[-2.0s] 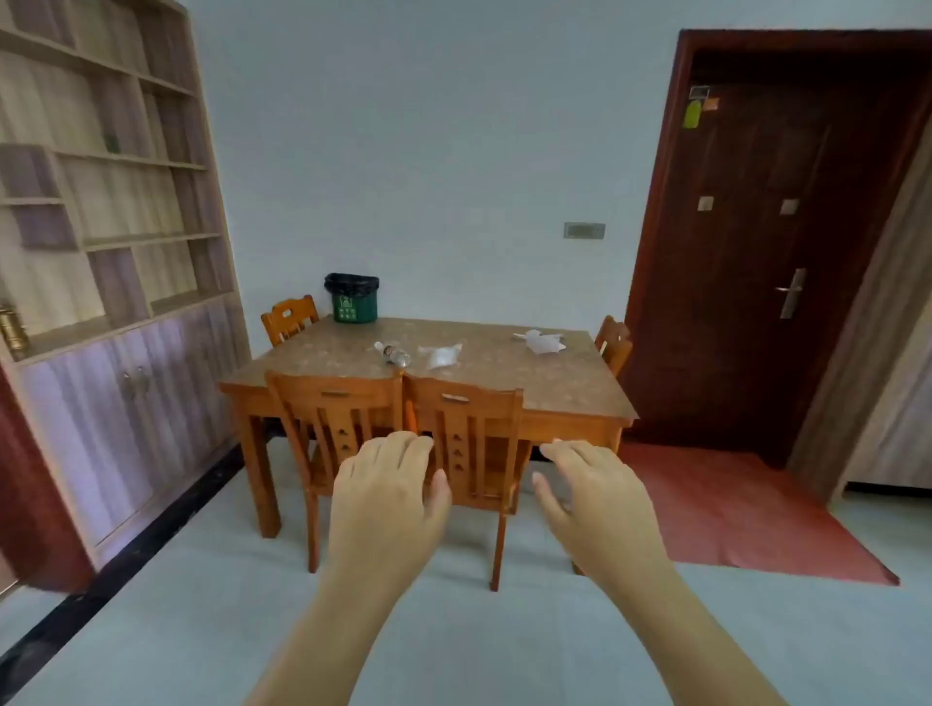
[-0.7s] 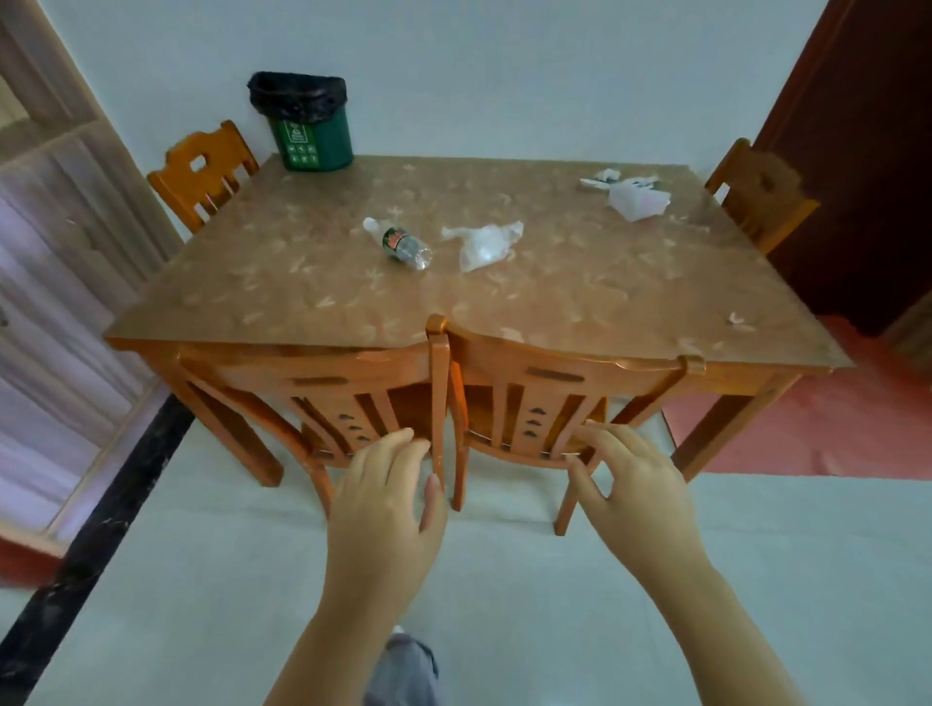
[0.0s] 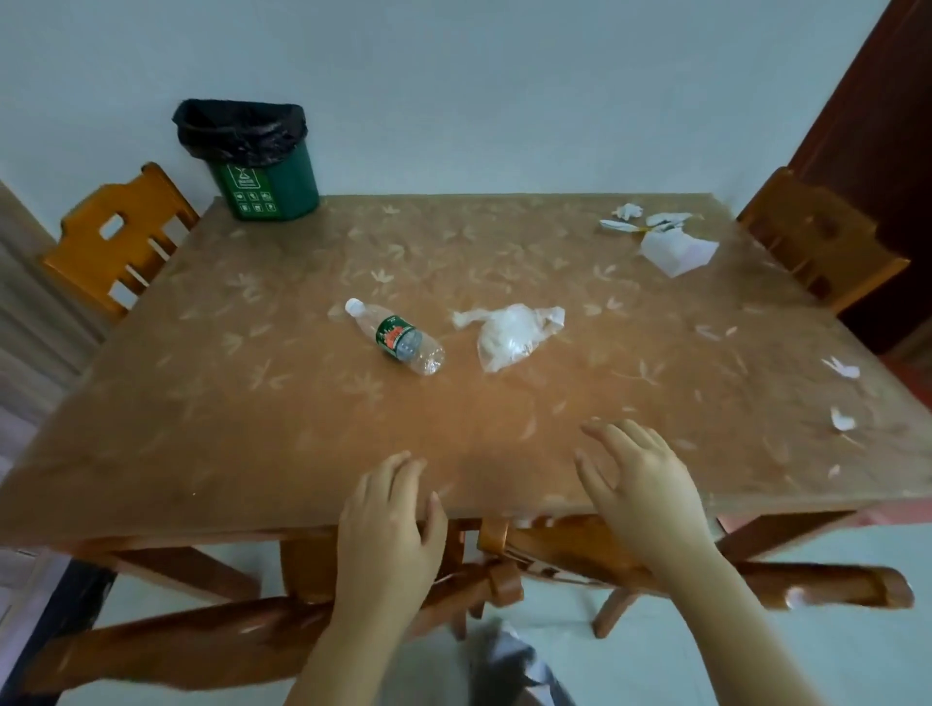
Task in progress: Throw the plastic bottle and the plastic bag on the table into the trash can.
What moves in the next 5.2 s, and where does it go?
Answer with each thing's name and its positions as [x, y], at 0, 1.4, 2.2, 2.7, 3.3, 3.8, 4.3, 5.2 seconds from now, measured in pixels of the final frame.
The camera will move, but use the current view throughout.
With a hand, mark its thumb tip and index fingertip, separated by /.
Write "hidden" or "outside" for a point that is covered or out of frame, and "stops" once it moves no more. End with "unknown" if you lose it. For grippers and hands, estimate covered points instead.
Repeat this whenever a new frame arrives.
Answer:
clear plastic bottle with green label: [398, 338] [397, 328] [398, 364] [255, 390] outside outside outside outside
knotted white plastic bag: [510, 333] [499, 338] [500, 375] [403, 368] outside outside outside [4, 196]
left hand: [431, 505]/[423, 470] [434, 337]/[388, 330] [414, 378]/[388, 372] [283, 408]/[236, 405] outside outside outside outside
right hand: [580, 454]/[583, 427] [510, 341]/[512, 330] [521, 367]/[517, 360] [424, 351]/[420, 342] outside outside outside [34, 189]/[37, 185]

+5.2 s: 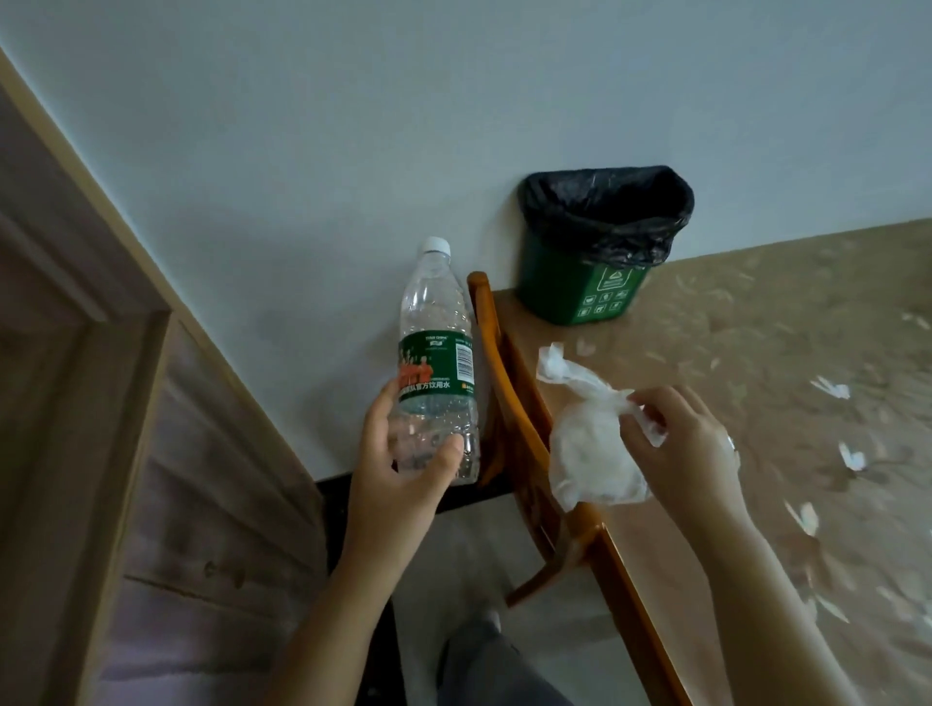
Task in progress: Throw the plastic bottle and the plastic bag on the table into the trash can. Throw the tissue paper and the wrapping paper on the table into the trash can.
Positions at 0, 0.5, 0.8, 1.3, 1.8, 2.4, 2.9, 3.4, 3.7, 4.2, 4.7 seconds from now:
clear plastic bottle with green label: [437, 367] [495, 193] [513, 138] [570, 129] [609, 199] [580, 215] [580, 215] hidden hidden hidden hidden
knotted white plastic bag: [596, 441] [616, 241] [617, 171] hidden hidden hidden hidden hidden hidden hidden hidden
left hand: [468, 437]/[416, 374] [496, 221]/[477, 174] [501, 169]/[490, 111] [549, 157]/[547, 101] [592, 189]/[599, 159] [583, 269]/[590, 258] [615, 407]/[643, 393] outside outside unknown
right hand: [628, 415]/[631, 407] [641, 218]/[645, 208] [643, 139]/[647, 133] [653, 166]/[665, 154] [679, 241]/[694, 229] [646, 329]/[664, 315] [677, 502]/[705, 517] outside unknown

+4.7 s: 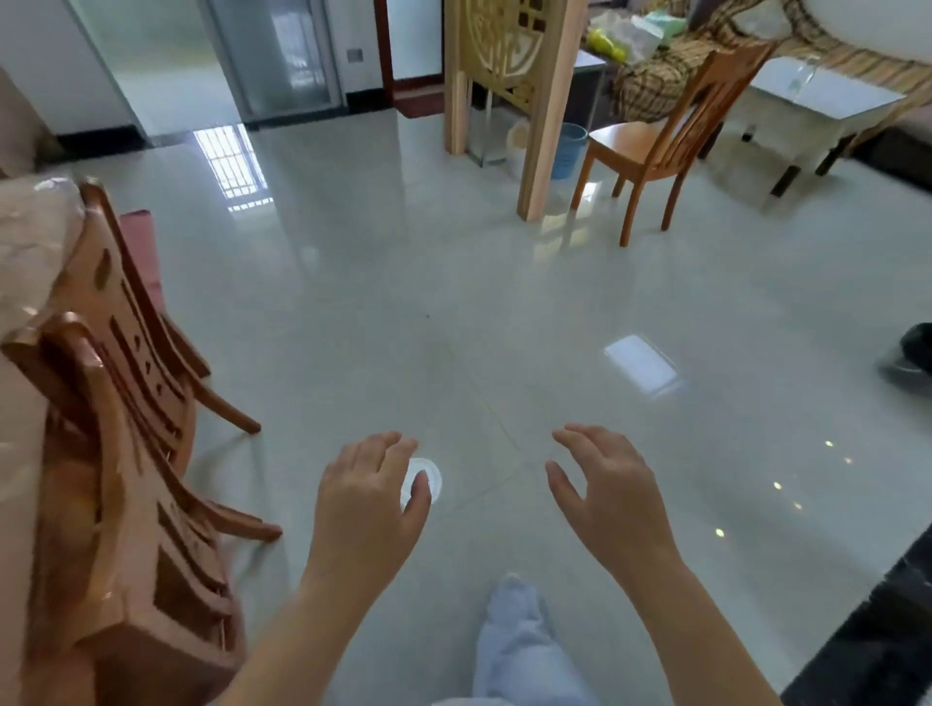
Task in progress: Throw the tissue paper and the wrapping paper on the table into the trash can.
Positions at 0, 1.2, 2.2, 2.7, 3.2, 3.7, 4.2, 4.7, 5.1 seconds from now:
left hand: [416, 475]/[406, 455] [199, 148]/[193, 162] [25, 60]/[18, 72] outside outside outside outside outside outside
right hand: [555, 460]/[559, 442] [256, 136]/[260, 141] [76, 56]/[73, 57] outside outside outside outside outside outside

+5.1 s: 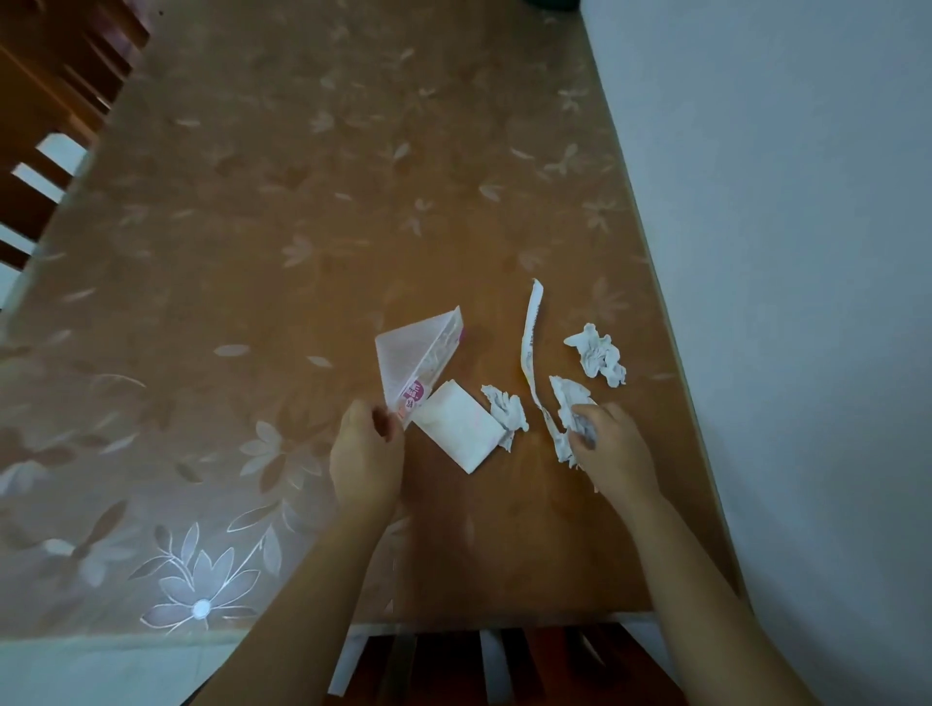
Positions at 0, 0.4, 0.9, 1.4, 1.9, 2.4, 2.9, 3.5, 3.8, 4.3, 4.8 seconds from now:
translucent wrapper with pink print: [417, 361] [411, 375] [377, 404] outside outside outside outside outside outside outside outside
torn crumpled white tissue: [574, 410] [580, 442] [554, 432] [229, 563] outside outside outside outside outside outside outside
left hand: [392, 414]/[387, 419] [383, 431]/[378, 437] [347, 477]/[335, 489] outside outside outside outside outside outside outside outside
right hand: [570, 426]/[577, 400] [583, 446]/[582, 435] [561, 433]/[561, 422] [180, 593]/[165, 597] outside outside outside outside outside outside outside

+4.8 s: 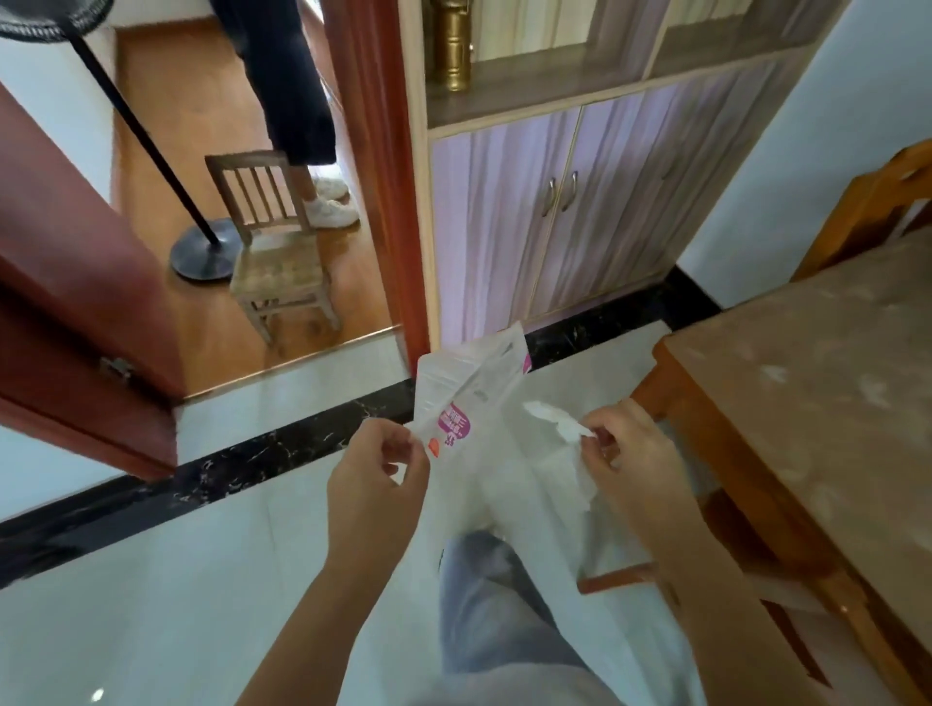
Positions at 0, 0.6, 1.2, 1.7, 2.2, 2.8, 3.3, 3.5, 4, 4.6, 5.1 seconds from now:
translucent wrapper with pink print: [466, 386] [602, 177] [725, 118] [920, 71] outside outside outside stops
torn crumpled white tissue: [568, 445] [658, 248] [744, 185] outside outside outside outside outside outside outside outside
left hand: [425, 440]/[418, 446] [568, 172]/[568, 161] [686, 98]/[690, 84] [880, 46]/[878, 35] outside outside outside outside outside outside outside
right hand: [582, 438]/[582, 435] [680, 228]/[677, 216] [763, 165]/[767, 155] outside outside outside outside outside outside outside outside

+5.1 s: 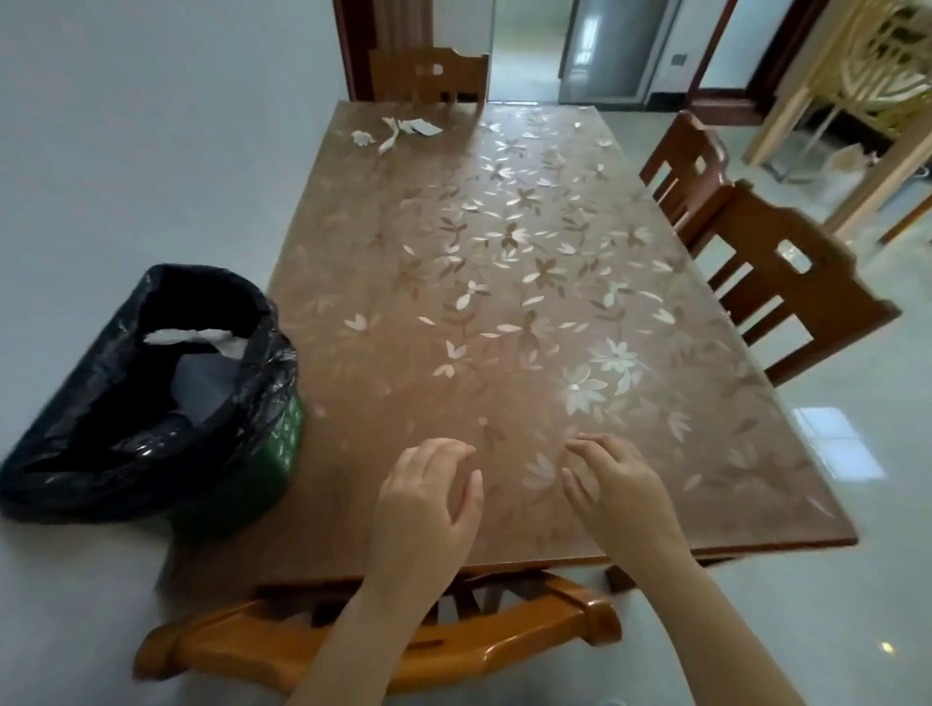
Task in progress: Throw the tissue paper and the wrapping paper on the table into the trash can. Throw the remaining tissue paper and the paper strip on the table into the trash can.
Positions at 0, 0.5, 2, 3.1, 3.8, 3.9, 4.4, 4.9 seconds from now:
left hand: [481, 470]/[480, 451] [909, 510]/[887, 492] outside [775, 83]/[760, 91] [648, 36]/[639, 44] [626, 28]/[617, 37] [554, 15]/[545, 24] [511, 8]/[504, 19]
right hand: [564, 477]/[567, 448] outside outside [791, 91]/[785, 93] [663, 39]/[658, 41] [641, 29]/[635, 32] [557, 16]/[552, 17] [500, 6]/[493, 13]

